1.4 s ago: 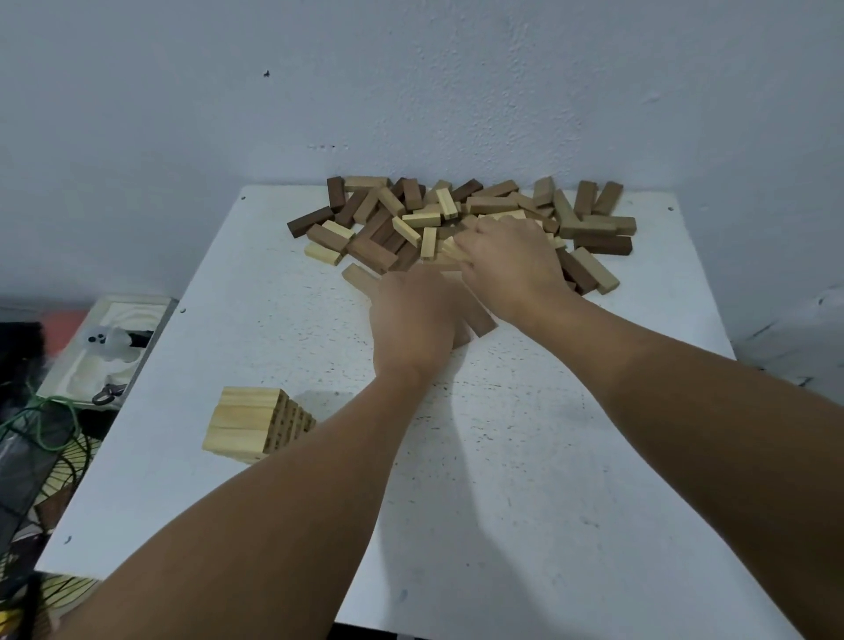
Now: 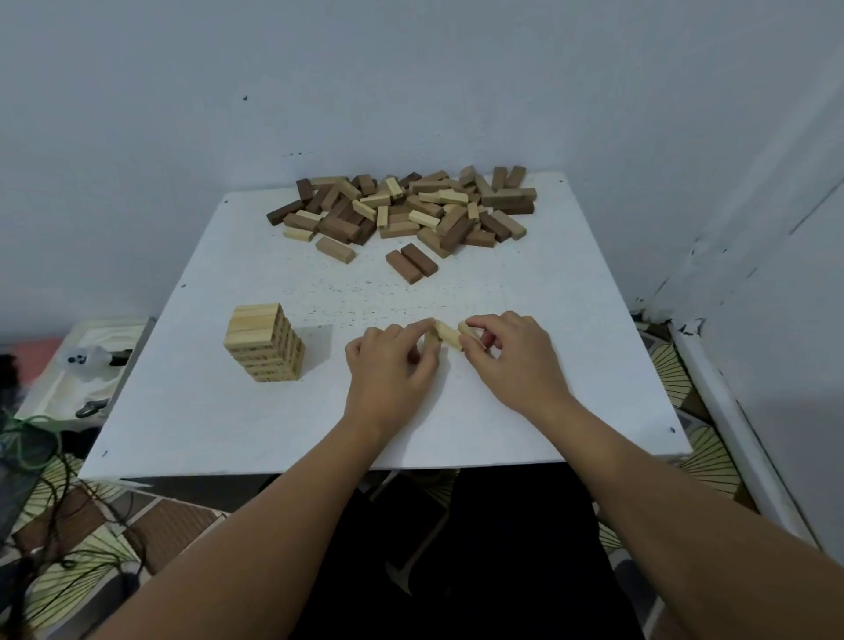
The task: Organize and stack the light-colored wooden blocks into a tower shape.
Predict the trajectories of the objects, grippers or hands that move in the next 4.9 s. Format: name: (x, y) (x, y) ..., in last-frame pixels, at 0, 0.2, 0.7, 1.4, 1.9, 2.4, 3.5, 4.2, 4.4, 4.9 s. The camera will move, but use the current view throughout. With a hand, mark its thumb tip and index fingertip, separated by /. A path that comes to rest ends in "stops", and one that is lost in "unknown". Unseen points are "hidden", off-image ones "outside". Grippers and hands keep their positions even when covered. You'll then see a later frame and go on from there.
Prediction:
light wooden block: hidden (431, 347) (433, 347) (435, 345) (436, 346) (438, 348) (220, 315) (230, 320) stops
light wooden block: (448, 335) (451, 340) (454, 345) (449, 344) (449, 346) (451, 348) (236, 314) (246, 319) stops
light wooden block: (470, 333) (466, 334) (470, 340) (466, 343) (464, 347) (465, 349) (253, 313) (262, 317) stops
left hand: (432, 336)/(435, 320) (438, 345)/(437, 320) (446, 360)/(436, 314) (441, 367)/(434, 317) (444, 367)/(445, 330) (447, 368)/(450, 331) (219, 334)/(243, 288) (238, 339)/(247, 294) (223, 345)/(234, 289) (223, 338)/(236, 300)
right hand: (465, 336)/(466, 323) (467, 330)/(467, 315) (469, 333)/(468, 320) (454, 366)/(472, 310) (459, 365)/(460, 321) (457, 367)/(456, 325) (246, 333)/(248, 288) (252, 338)/(249, 295) (254, 341)/(256, 288) (259, 342)/(265, 295)

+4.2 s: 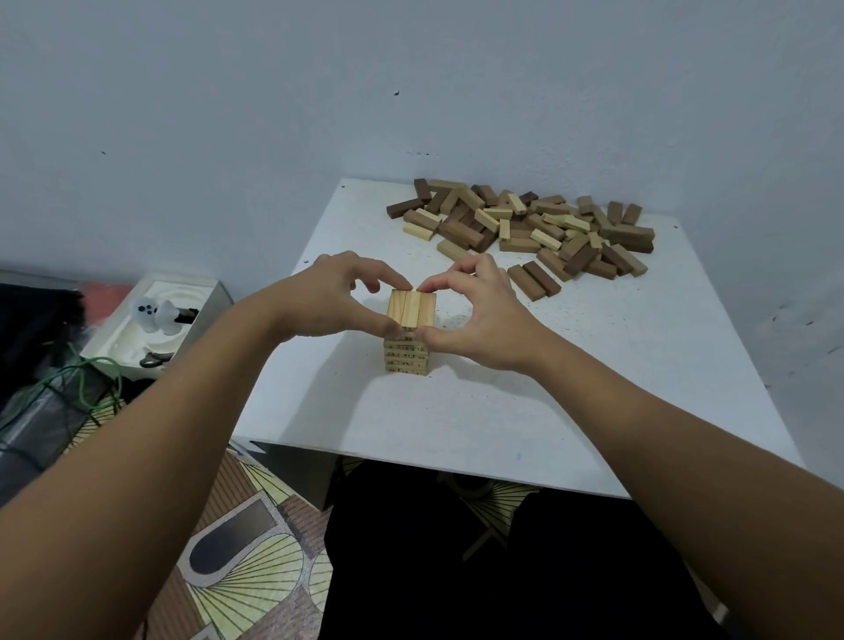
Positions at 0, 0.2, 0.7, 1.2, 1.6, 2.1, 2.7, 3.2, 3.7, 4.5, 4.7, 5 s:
light wooden block: hidden hidden hidden hidden hidden hidden (561, 243) (546, 244) (547, 243) (545, 228) (554, 243) (569, 306)
light wooden block: hidden hidden hidden hidden hidden hidden (584, 223) (573, 221) (566, 232) (586, 233) (598, 242) (602, 299)
light wooden block: hidden hidden hidden hidden hidden hidden hidden hidden hidden hidden (593, 252) (613, 322)
left hand: (404, 327)/(412, 284) (390, 331)/(402, 277) (390, 324)/(400, 289) (388, 327)/(397, 281) (435, 269)/(417, 204) (552, 253)/(545, 225) (558, 250)/(553, 234) (534, 254)/(540, 241) (534, 251)/(540, 238) (531, 248)/(536, 227) (545, 259)/(547, 240) (572, 322)/(567, 295)
right hand: (418, 330)/(417, 287) (420, 332)/(423, 281) (423, 335)/(428, 289) (425, 327)/(436, 272) (516, 290)/(509, 273) (594, 300)/(592, 272) (607, 228)/(603, 215) (579, 234)/(573, 214) (568, 241)/(575, 232) (591, 240)/(593, 237) (610, 249)/(610, 246) (613, 311)/(615, 309)

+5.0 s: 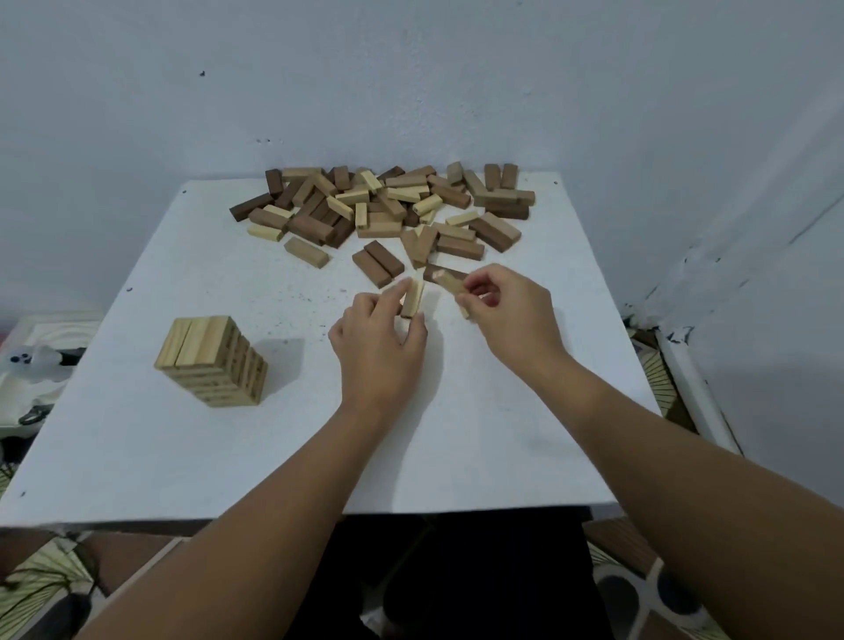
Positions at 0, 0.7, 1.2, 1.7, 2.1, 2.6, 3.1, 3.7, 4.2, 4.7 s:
light wooden block: (413, 297) (427, 365) (429, 365) (436, 359) (431, 357) (436, 346) stops
light wooden block: (448, 282) (446, 359) (446, 359) (443, 369) (440, 368) (438, 361) stops
light wooden block: (464, 306) (463, 368) (469, 363) (453, 376) (445, 378) (442, 374) (442, 374) (436, 373) stops
left hand: (417, 315)/(410, 285) (447, 380)/(434, 339) (462, 392)/(445, 350) (448, 395)/(440, 367) (441, 392)/(425, 340) (433, 385)/(419, 335) (430, 383)/(409, 335) stops
right hand: (463, 294)/(464, 291) (465, 355)/(480, 368) (472, 351)/(472, 328) (468, 354)/(470, 358) (470, 369)/(460, 340) (460, 372)/(462, 332) (456, 375)/(464, 339) (449, 378)/(468, 355) (450, 379)/(464, 373) (449, 378)/(462, 367)

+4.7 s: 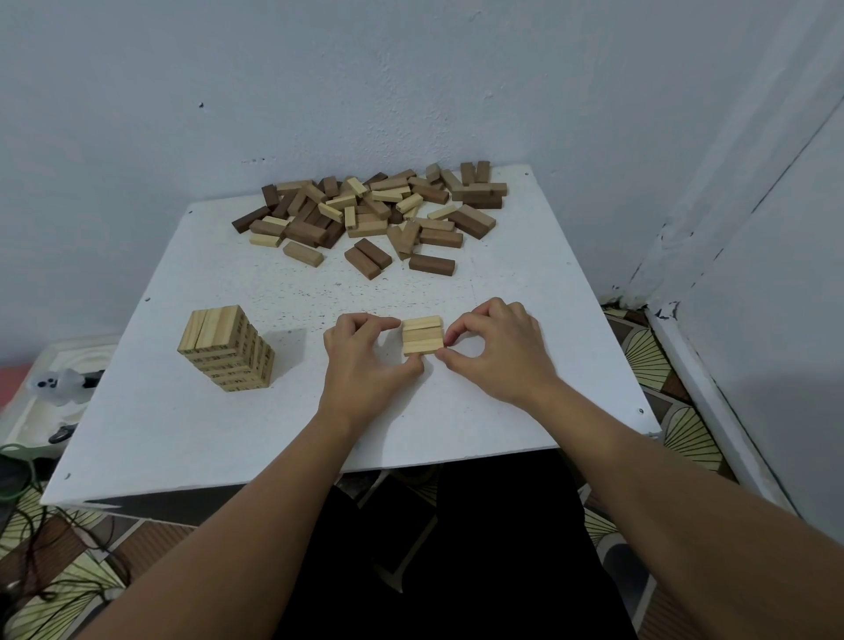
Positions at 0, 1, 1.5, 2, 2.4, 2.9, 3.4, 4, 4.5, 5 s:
light wooden block: (422, 323) (421, 323) (421, 323) (421, 322) (422, 326) (361, 244) (197, 295) (199, 308) (204, 309) (207, 308)
light wooden block: (422, 334) (422, 334) (422, 334) (423, 334) (422, 336) (363, 259) (197, 308) (198, 321) stops
light wooden block: (423, 346) (424, 346) (424, 346) (423, 346) (424, 347) (362, 274) (196, 322) (196, 334) stops
left hand: (420, 353)/(402, 320) (422, 363)/(396, 300) (412, 364)/(411, 314) (419, 361)/(416, 317) (428, 359)/(423, 322) (351, 280)/(354, 230) (169, 337)/(201, 286) (173, 347)/(195, 299) (189, 347)/(195, 299) (186, 355)/(194, 308)
right hand: (437, 349)/(449, 339) (438, 348)/(451, 291) (437, 349)/(439, 294) (437, 347)/(436, 300) (435, 346)/(435, 310) (379, 287)/(371, 233) (218, 330)/(217, 286) (212, 341)/(214, 297) (209, 346)/(214, 301) (216, 345)/(215, 301)

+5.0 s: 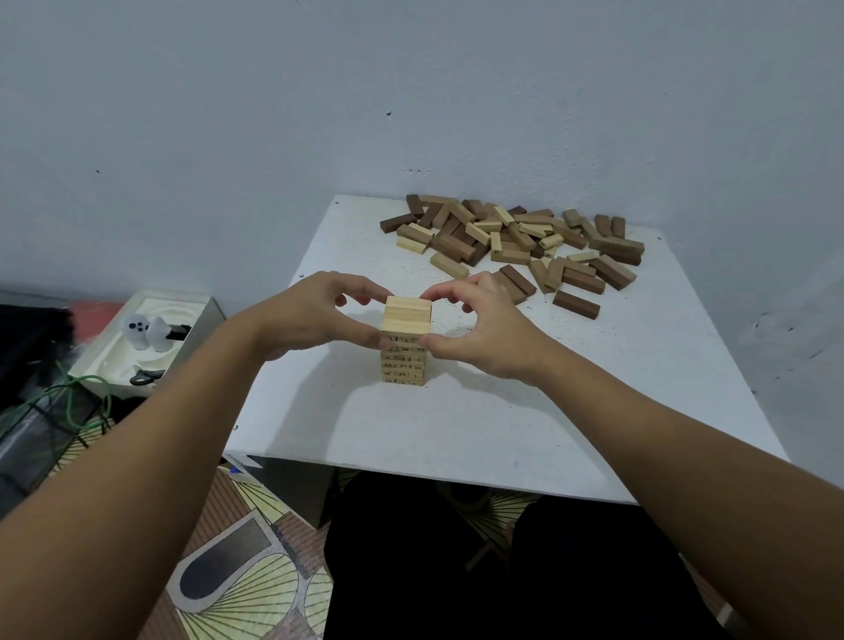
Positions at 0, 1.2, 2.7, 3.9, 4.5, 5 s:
light wooden block: hidden hidden hidden (517, 253) (522, 248) (559, 295)
light wooden block: hidden hidden hidden (562, 251) (578, 255) (588, 303)
left hand: (390, 342)/(398, 300) (366, 256)/(399, 273) (552, 265)/(529, 237) (519, 261)/(510, 247) (517, 259)/(519, 248) (559, 297)/(554, 292)
right hand: (419, 340)/(420, 299) (436, 299)/(389, 312) (581, 268)/(570, 254) (556, 257)/(561, 245) (570, 255)/(571, 249) (586, 309)/(590, 302)

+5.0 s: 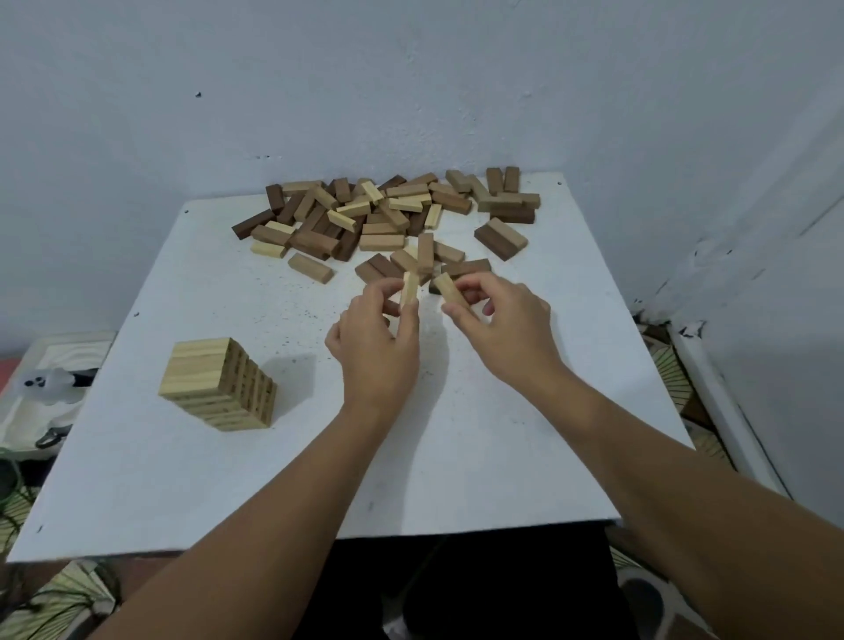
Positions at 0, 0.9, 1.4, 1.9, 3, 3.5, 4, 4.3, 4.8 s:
light wooden block: (409, 290) (417, 378) (430, 374) (423, 375) (423, 379) (423, 375) (424, 373) (427, 382) (428, 384)
light wooden block: (450, 292) (434, 368) (449, 385) (438, 374) (440, 376) (442, 369) (441, 370) (442, 382) (443, 385)
left hand: (407, 294)/(404, 287) (447, 390)/(428, 354) (436, 390)/(432, 339) (435, 390)/(428, 338) (432, 380)/(437, 353) (437, 379)/(428, 345) (425, 392)/(421, 342) (435, 402)/(431, 352) (442, 405)/(439, 356)
right hand: (445, 299)/(454, 288) (450, 360)/(451, 339) (454, 364)/(449, 341) (444, 405)/(450, 335) (444, 395)/(445, 352) (441, 393)/(450, 349) (448, 400)/(449, 338) (445, 407)/(442, 354) (445, 410)/(443, 357)

